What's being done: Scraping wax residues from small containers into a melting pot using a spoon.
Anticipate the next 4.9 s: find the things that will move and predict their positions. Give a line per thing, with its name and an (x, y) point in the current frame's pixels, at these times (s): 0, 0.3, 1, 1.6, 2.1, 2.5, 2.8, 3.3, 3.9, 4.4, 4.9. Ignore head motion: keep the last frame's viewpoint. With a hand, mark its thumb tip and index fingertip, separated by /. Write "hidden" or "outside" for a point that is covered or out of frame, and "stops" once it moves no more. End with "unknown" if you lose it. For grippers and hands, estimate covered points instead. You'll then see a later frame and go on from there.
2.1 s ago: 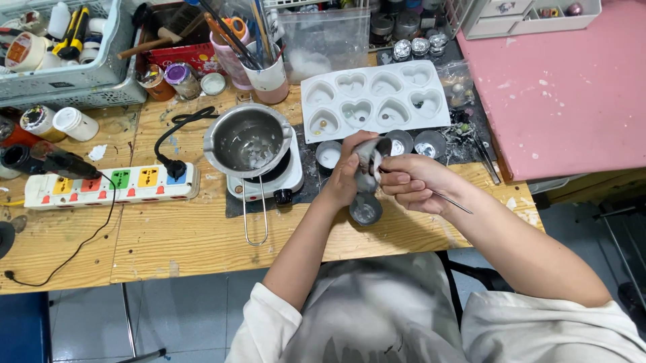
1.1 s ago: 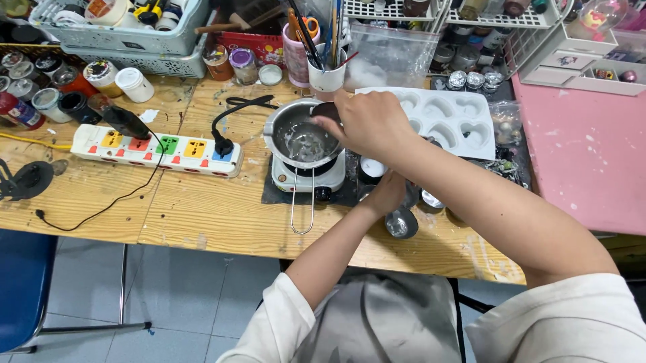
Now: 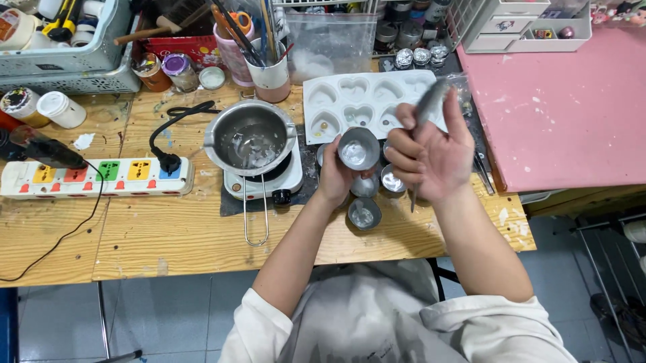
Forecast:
metal spoon: (424, 116) (418, 137) (371, 145) (358, 160) (362, 166) (364, 166) (368, 161) (358, 166) (360, 181) (415, 163) (376, 177)
small grey metal cup: (358, 149) (356, 160) (359, 155) (354, 165) (360, 172) (359, 165) (362, 165) (357, 169) (364, 174) (369, 173) (369, 179)
left hand: (336, 136)/(366, 145) (337, 136)/(369, 148) (338, 149)/(360, 138) (331, 144)/(360, 150) (358, 144)/(374, 164) (347, 137)/(370, 157) (338, 152)/(364, 146) (337, 149)/(366, 152) (360, 150)/(369, 172) (367, 150)/(354, 183) (369, 155)/(377, 176)
right hand: (452, 92)/(413, 127) (421, 142)/(413, 144) (390, 159)/(393, 154) (380, 172)/(376, 163) (376, 180)/(380, 177) (395, 172)/(393, 161) (390, 166)/(396, 159) (383, 177)/(382, 172) (383, 183)/(386, 176) (401, 168)/(388, 155) (393, 185)/(382, 173)

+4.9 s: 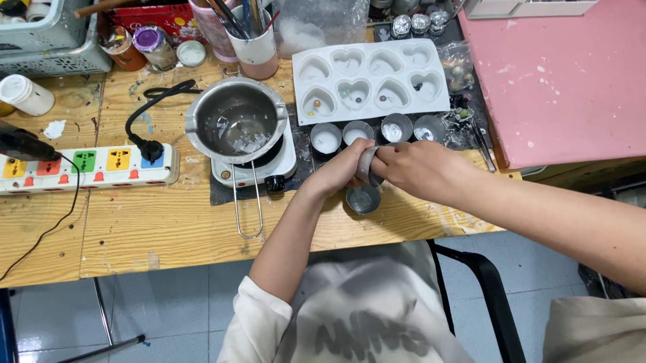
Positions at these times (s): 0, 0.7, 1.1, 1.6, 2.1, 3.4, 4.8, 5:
metal spoon: (378, 164) (418, 191) (410, 166) (403, 153) (237, 112) (258, 105) hidden hidden
small grey metal cup: (369, 165) (366, 158) (359, 144) (355, 135) hidden hidden (359, 151) (361, 156)
left hand: (369, 140)/(377, 162) (361, 130)/(364, 153) (343, 124)/(362, 128) (333, 119)/(356, 121) (339, 119)/(349, 133) (340, 119)/(359, 129) (355, 125)/(366, 146) (357, 128)/(364, 157)
right hand: (395, 172)/(383, 160) (369, 161)/(377, 178) (368, 142)/(376, 156) (360, 117)/(373, 144) (239, 128)/(259, 96) (248, 129)/(261, 77) (388, 155)/(380, 142) (385, 165)/(380, 157)

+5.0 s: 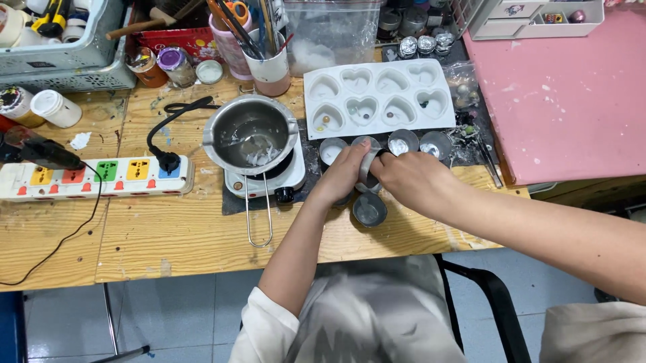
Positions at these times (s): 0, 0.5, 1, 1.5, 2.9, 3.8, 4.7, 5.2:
metal spoon: hidden (426, 200) (310, 114) (269, 111) (365, 119) hidden (316, 130) (263, 113)
small grey metal cup: (368, 167) (373, 163) (364, 157) (364, 155) (357, 142) (369, 165) (358, 156) (360, 155)
left hand: (366, 141)/(372, 168) (362, 141)/(378, 151) (361, 149)/(360, 129) (351, 140)/(357, 140) (332, 125)/(362, 141) (360, 137)/(377, 158) (347, 142)/(353, 130) (338, 132)/(357, 123)
right hand: (393, 177)/(388, 169) (376, 169)/(387, 184) (306, 122)/(323, 127) (262, 125)/(261, 86) (390, 124)/(370, 109) (388, 182)/(385, 169) (318, 133)/(334, 144) (255, 132)/(277, 101)

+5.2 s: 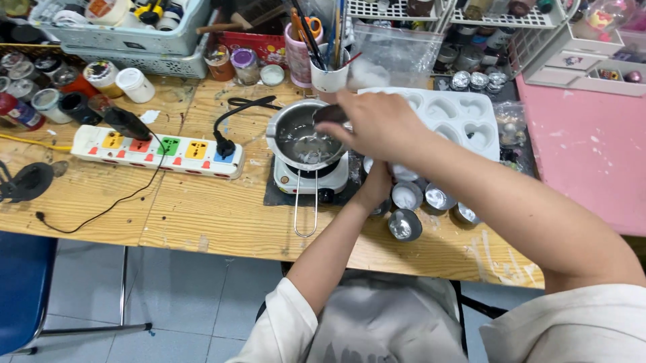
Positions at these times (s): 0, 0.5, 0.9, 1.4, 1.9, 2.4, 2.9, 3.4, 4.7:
metal spoon: (333, 115) (442, 134) (446, 149) (410, 145) (413, 149) (406, 154) (420, 161) hidden (463, 199)
small grey metal cup: (404, 172) (410, 156) (427, 159) (399, 155) (399, 158) (398, 159) (411, 167) (404, 174) (397, 158)
left hand: (387, 147)/(405, 142) (387, 143)/(412, 137) (412, 167)/(425, 139) (384, 152)/(401, 143) (379, 161)/(400, 142) (382, 164)/(400, 145) (390, 157)/(417, 156) (395, 148)/(415, 166) (372, 140)/(401, 142)
right hand: (323, 131)/(346, 107) (466, 139)/(453, 124) (475, 163)/(473, 156) (419, 171)/(431, 162) (439, 170)/(442, 165) (425, 177)/(428, 172) (445, 185)/(447, 175) (439, 178)/(437, 162) (424, 169)/(427, 195)

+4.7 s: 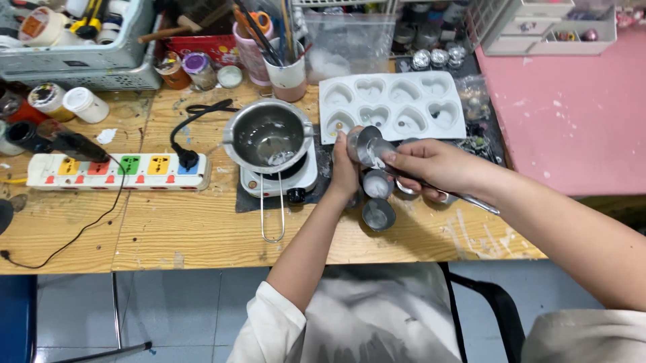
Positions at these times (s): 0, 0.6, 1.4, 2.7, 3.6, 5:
metal spoon: (429, 182) (288, 120) (293, 106) (293, 106) (293, 105) (438, 165)
small grey metal cup: (365, 146) (368, 151) (371, 158) (377, 162) hidden (401, 165)
left hand: (337, 131)/(367, 130) (364, 141)/(370, 156) (345, 131)/(372, 133) (365, 140)/(372, 129) (372, 144)/(377, 135) (392, 164)/(400, 142)
right hand: (387, 156)/(395, 182) (284, 143)/(297, 99) (304, 125)/(308, 94) (301, 125)/(305, 93) (304, 123)/(309, 98) (413, 162)/(419, 154)

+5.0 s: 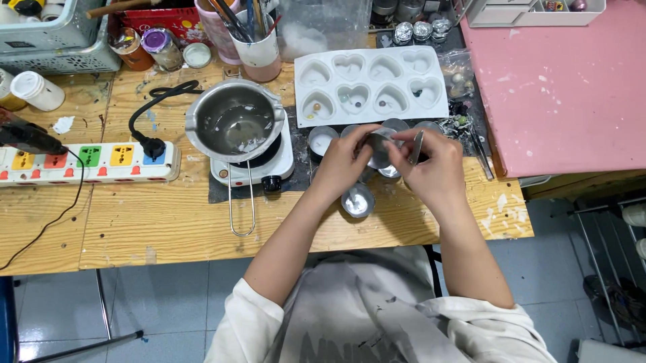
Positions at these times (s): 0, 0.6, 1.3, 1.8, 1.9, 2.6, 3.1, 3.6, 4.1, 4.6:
metal spoon: (416, 149) (427, 151) (424, 194) (456, 187) (453, 181) (484, 136) (474, 139) (455, 142) (453, 143) (446, 144)
small grey metal cup: (380, 149) (371, 144) (402, 203) stops
left hand: (370, 148)/(378, 125) (363, 144)/(369, 125) (349, 206)/(361, 197) (359, 199)/(358, 195) (366, 201)/(361, 195) (283, 148)/(270, 128) (328, 191)/(326, 175) (334, 197)/(326, 185) (372, 185)/(342, 170) (371, 187)/(343, 165)
right hand: (389, 146)/(396, 138) (383, 157)/(389, 132) (429, 205)/(421, 189) (434, 185)/(445, 173) (435, 181)/(445, 169) (472, 131)/(471, 125) (465, 138)/(469, 133) (450, 141)/(452, 138) (446, 145)/(449, 139) (441, 147)/(443, 142)

